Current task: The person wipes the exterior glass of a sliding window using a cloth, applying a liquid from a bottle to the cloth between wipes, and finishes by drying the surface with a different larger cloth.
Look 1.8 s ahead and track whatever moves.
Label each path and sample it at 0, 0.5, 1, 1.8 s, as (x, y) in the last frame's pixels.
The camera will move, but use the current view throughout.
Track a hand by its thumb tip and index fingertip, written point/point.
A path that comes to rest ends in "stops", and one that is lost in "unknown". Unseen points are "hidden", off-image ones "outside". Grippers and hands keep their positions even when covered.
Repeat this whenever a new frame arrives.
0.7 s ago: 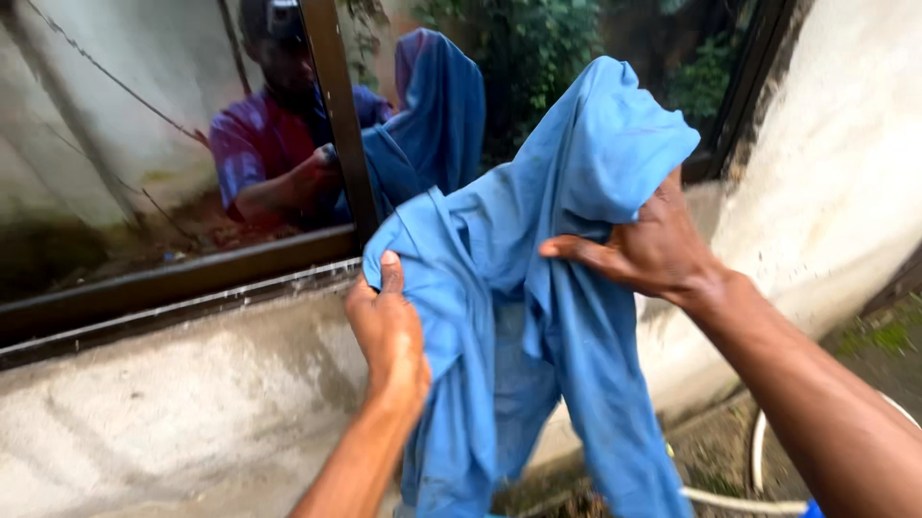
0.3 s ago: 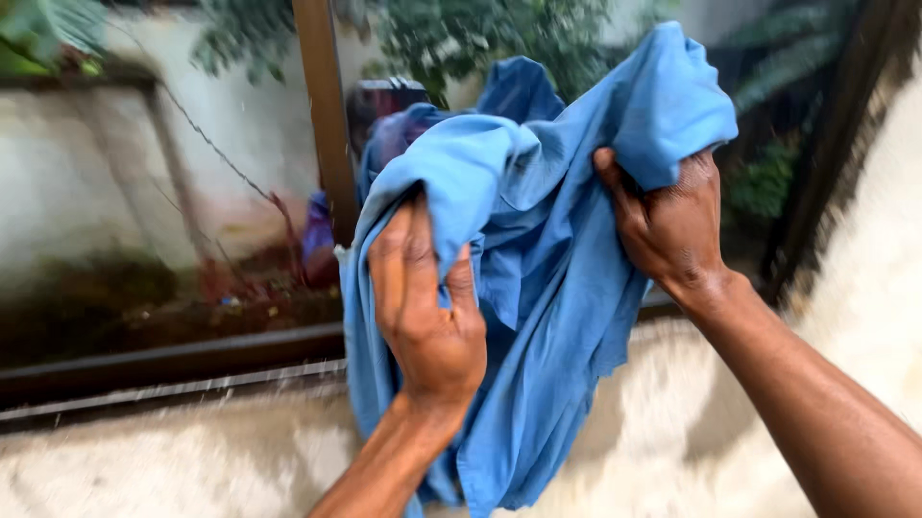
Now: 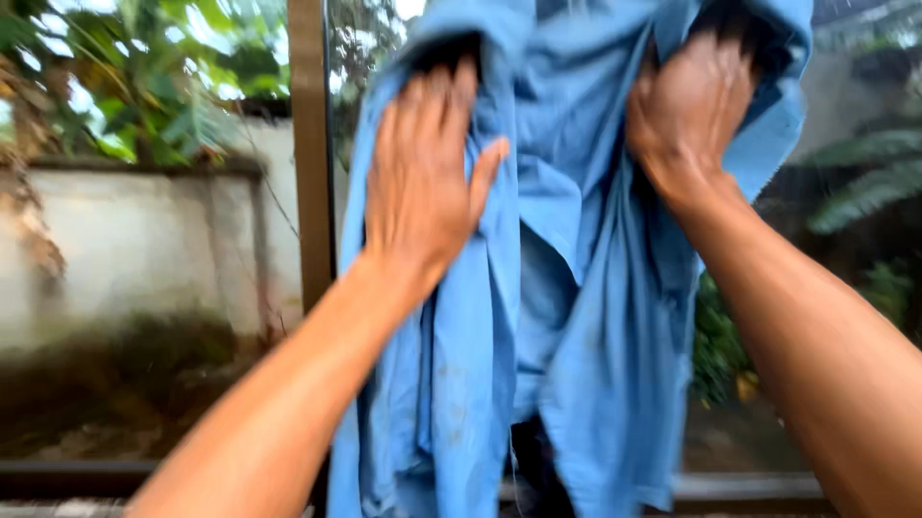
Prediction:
large blue cloth: (555, 252) (527, 166) (482, 174) (585, 163)
left hand: (508, 142)/(468, 57) (509, 0)/outside (492, 13)/outside outside
right hand: (649, 45)/(706, 11) outside outside outside

